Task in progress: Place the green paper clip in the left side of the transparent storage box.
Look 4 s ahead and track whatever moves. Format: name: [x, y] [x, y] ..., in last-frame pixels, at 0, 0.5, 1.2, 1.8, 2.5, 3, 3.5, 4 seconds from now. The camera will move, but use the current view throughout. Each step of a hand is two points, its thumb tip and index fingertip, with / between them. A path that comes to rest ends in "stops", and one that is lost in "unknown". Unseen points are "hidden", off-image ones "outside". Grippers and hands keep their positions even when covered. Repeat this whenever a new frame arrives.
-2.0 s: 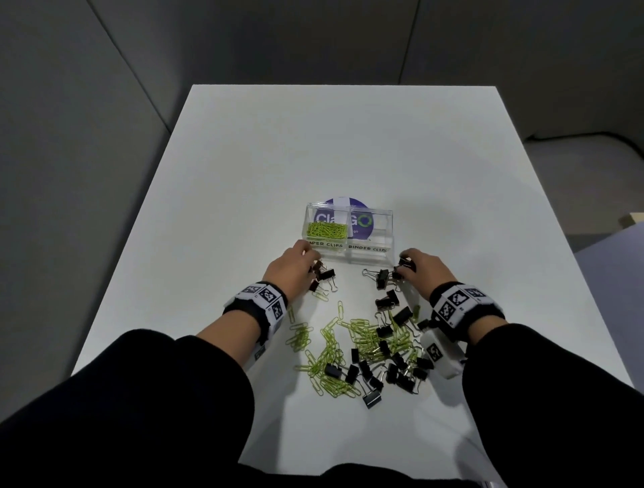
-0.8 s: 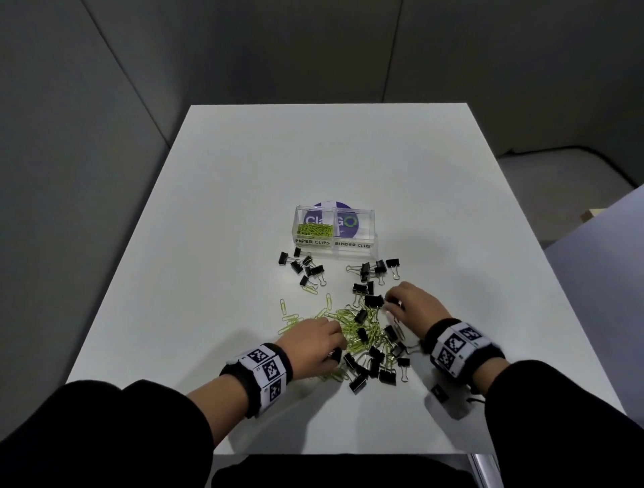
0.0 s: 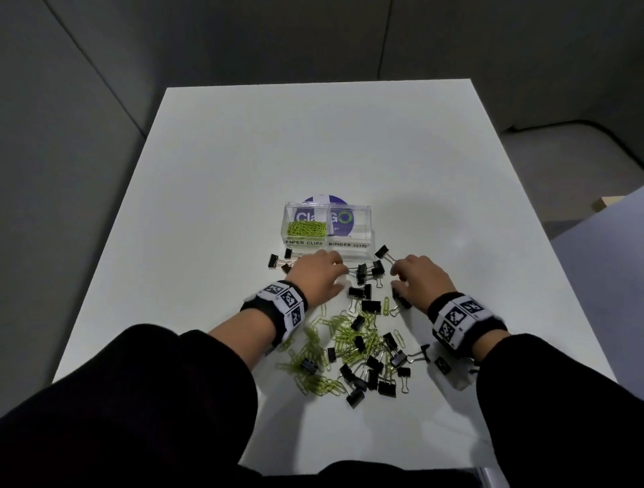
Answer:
black binder clip: [401, 300] [405, 274] stops
black binder clip: hidden hidden hidden [426, 352] hidden hidden hidden [399, 361]
black binder clip: [371, 306] [371, 306] [367, 309] [389, 289] stops
black binder clip: [355, 293] [349, 295] [341, 280] [333, 267] stops
left hand: [346, 281]/[350, 266] [353, 294]/[350, 285] [334, 277]/[344, 267] [332, 323]/[335, 315] [354, 312]/[355, 297] [316, 278]/[320, 274] [297, 333]/[303, 325] [309, 376]/[315, 356]
right hand: [392, 278]/[392, 270] [383, 314]/[381, 309] [373, 316]/[359, 295] [386, 290]/[381, 276] [382, 345]/[372, 326] [368, 319]/[360, 310] [361, 329]/[354, 317] [395, 385]/[385, 346]

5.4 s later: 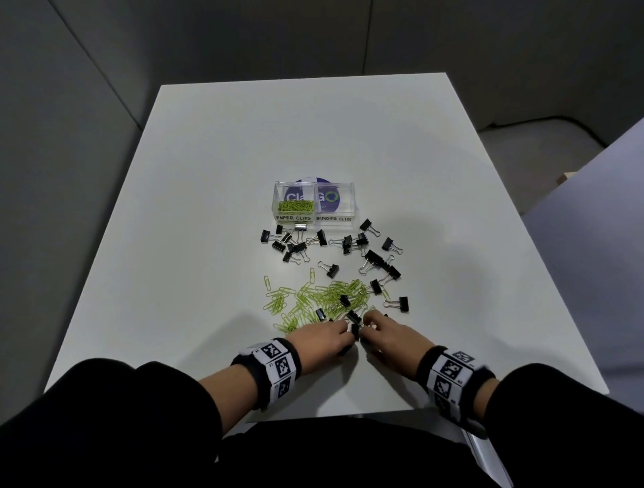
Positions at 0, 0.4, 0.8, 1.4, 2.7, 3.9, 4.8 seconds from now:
black binder clip: [345, 348] [343, 342] [313, 243] hidden hidden hidden hidden
black binder clip: hidden [361, 339] [347, 328] stops
black binder clip: [321, 315] [321, 315] [321, 315] [321, 315] hidden hidden [315, 298]
left hand: [345, 348]/[346, 336] [341, 349]/[347, 333] [317, 251]/[318, 238] [294, 236]/[299, 225] [330, 324]/[331, 305] [323, 309]/[321, 308] [319, 300]/[318, 284]
right hand: [375, 350]/[369, 340] [379, 365]/[374, 346] [375, 353]/[371, 336] [368, 249]/[365, 251] [369, 313]/[371, 314] [352, 323]/[350, 304] [348, 335]/[344, 314]

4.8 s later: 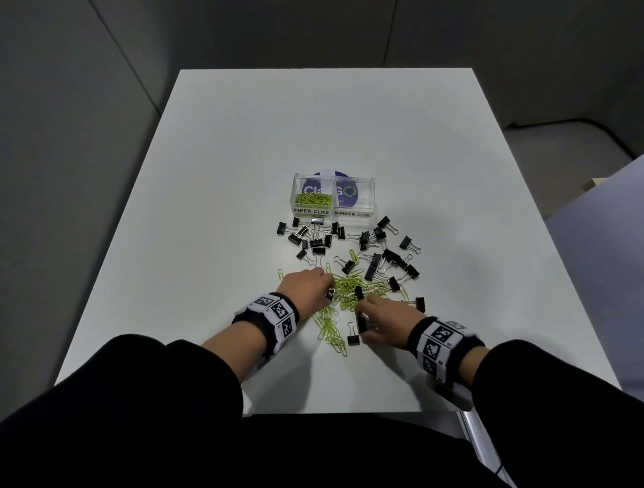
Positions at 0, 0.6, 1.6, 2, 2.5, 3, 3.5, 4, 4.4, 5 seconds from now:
black binder clip: [361, 323] [380, 229] hidden hidden hidden hidden hidden hidden hidden hidden
black binder clip: [330, 294] [304, 234] hidden hidden hidden hidden hidden hidden hidden hidden
small black binder clip: [407, 322] [407, 322] [407, 322] [407, 322] [407, 322] [407, 322] [407, 322] [401, 321] [398, 319] [417, 303]
left hand: [334, 296]/[334, 280] [309, 236]/[306, 229] [318, 315]/[326, 296] [327, 313]/[332, 285] [313, 312]/[313, 276] [311, 333]/[311, 294] [323, 323]/[321, 301] [366, 293]/[366, 286] [368, 296]/[368, 289] [374, 294]/[371, 285]
right hand: [362, 333]/[359, 312] [382, 242]/[382, 230] [352, 255]/[357, 256] [357, 299]/[355, 282] [355, 302]/[343, 287] [357, 287]/[351, 277] [386, 255]/[393, 250] [405, 321]/[410, 317] [399, 321]/[400, 308] [420, 299]/[417, 301]

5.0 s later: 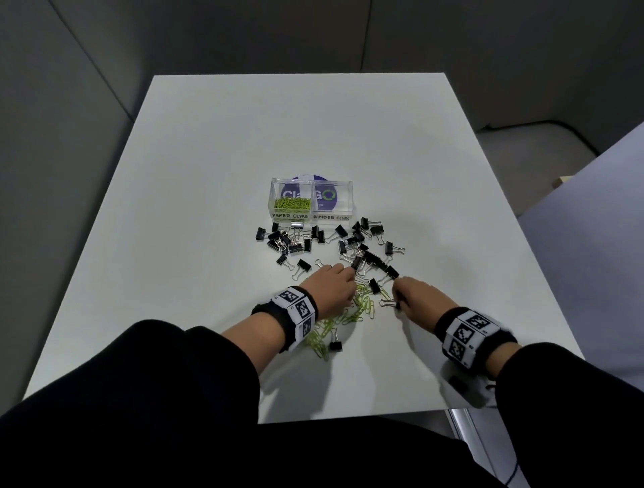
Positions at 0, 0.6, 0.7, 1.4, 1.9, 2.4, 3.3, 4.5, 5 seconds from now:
pile of green paper clips: [353, 311] [353, 311] [353, 311] [353, 311] [353, 311] [353, 311] [353, 311] [353, 311] [320, 310]
black binder clip: [335, 346] [336, 344] [338, 340] [313, 249] hidden hidden hidden hidden hidden
left hand: [355, 297]/[352, 287] [336, 341]/[346, 325] [336, 337]/[343, 324] [314, 251]/[313, 237] [334, 272]/[340, 258] [337, 258]/[350, 246] [294, 279]/[292, 281] [286, 323]/[289, 307] [311, 329]/[315, 294]
right hand: [400, 299]/[398, 301] [393, 308]/[398, 304] [393, 304]/[399, 302] [377, 285]/[374, 271] [364, 241]/[367, 234] [357, 266]/[343, 257] [369, 242]/[369, 236] [353, 302]/[347, 289] [370, 279]/[368, 273]

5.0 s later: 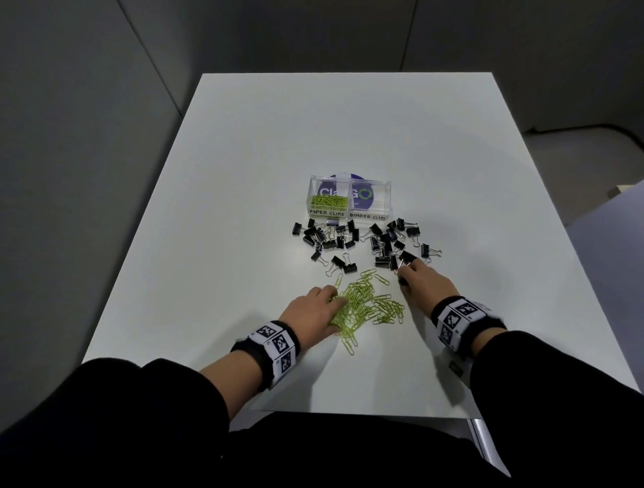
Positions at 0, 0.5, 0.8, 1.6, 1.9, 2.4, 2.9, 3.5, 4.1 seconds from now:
pile of green paper clips: [359, 306] [348, 309] [349, 311] [350, 313] [347, 313] [350, 309] [349, 305] [353, 305] [347, 305]
left hand: [342, 326]/[347, 291] [327, 321]/[327, 300] [312, 327]/[311, 306] [335, 335]/[340, 287] [330, 323]/[339, 284] [342, 317]/[346, 286] [336, 306]/[339, 291] [323, 296]/[335, 293] [338, 287]/[345, 286]
right hand: [404, 280]/[402, 275] [382, 307]/[368, 290] [402, 313]/[401, 305] [368, 323]/[368, 276] [365, 329]/[366, 291] [361, 315]/[363, 291] [360, 313]/[357, 290] [369, 300]/[365, 292] [373, 291]/[367, 287]

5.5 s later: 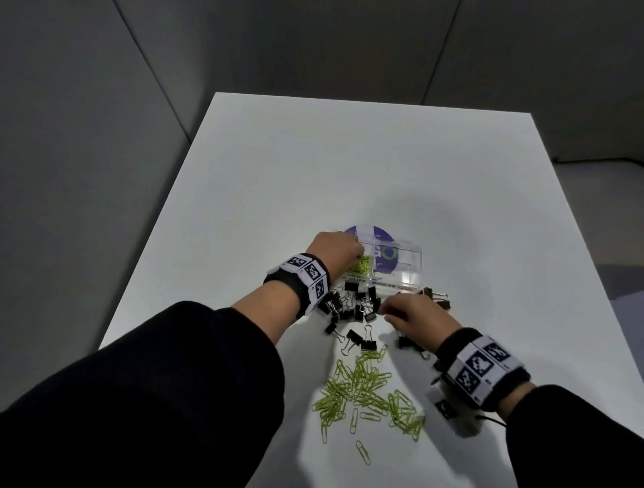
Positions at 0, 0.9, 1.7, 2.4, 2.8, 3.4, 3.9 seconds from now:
pile of green paper clips: [362, 394] [363, 396] [371, 406] [368, 400] [368, 397] [369, 388] [369, 395]
left hand: [357, 252]/[358, 253] [338, 420]/[346, 376] [358, 417]/[368, 373] [359, 425]/[365, 362] [359, 415]/[364, 364] [341, 383]/[356, 366] [341, 372]/[356, 367]
right hand: [383, 312]/[377, 309] [391, 399]/[385, 362] [387, 401]/[372, 364] [366, 429]/[380, 371] [372, 418]/[379, 374] [384, 388]/[380, 377] [389, 381]/[384, 368]

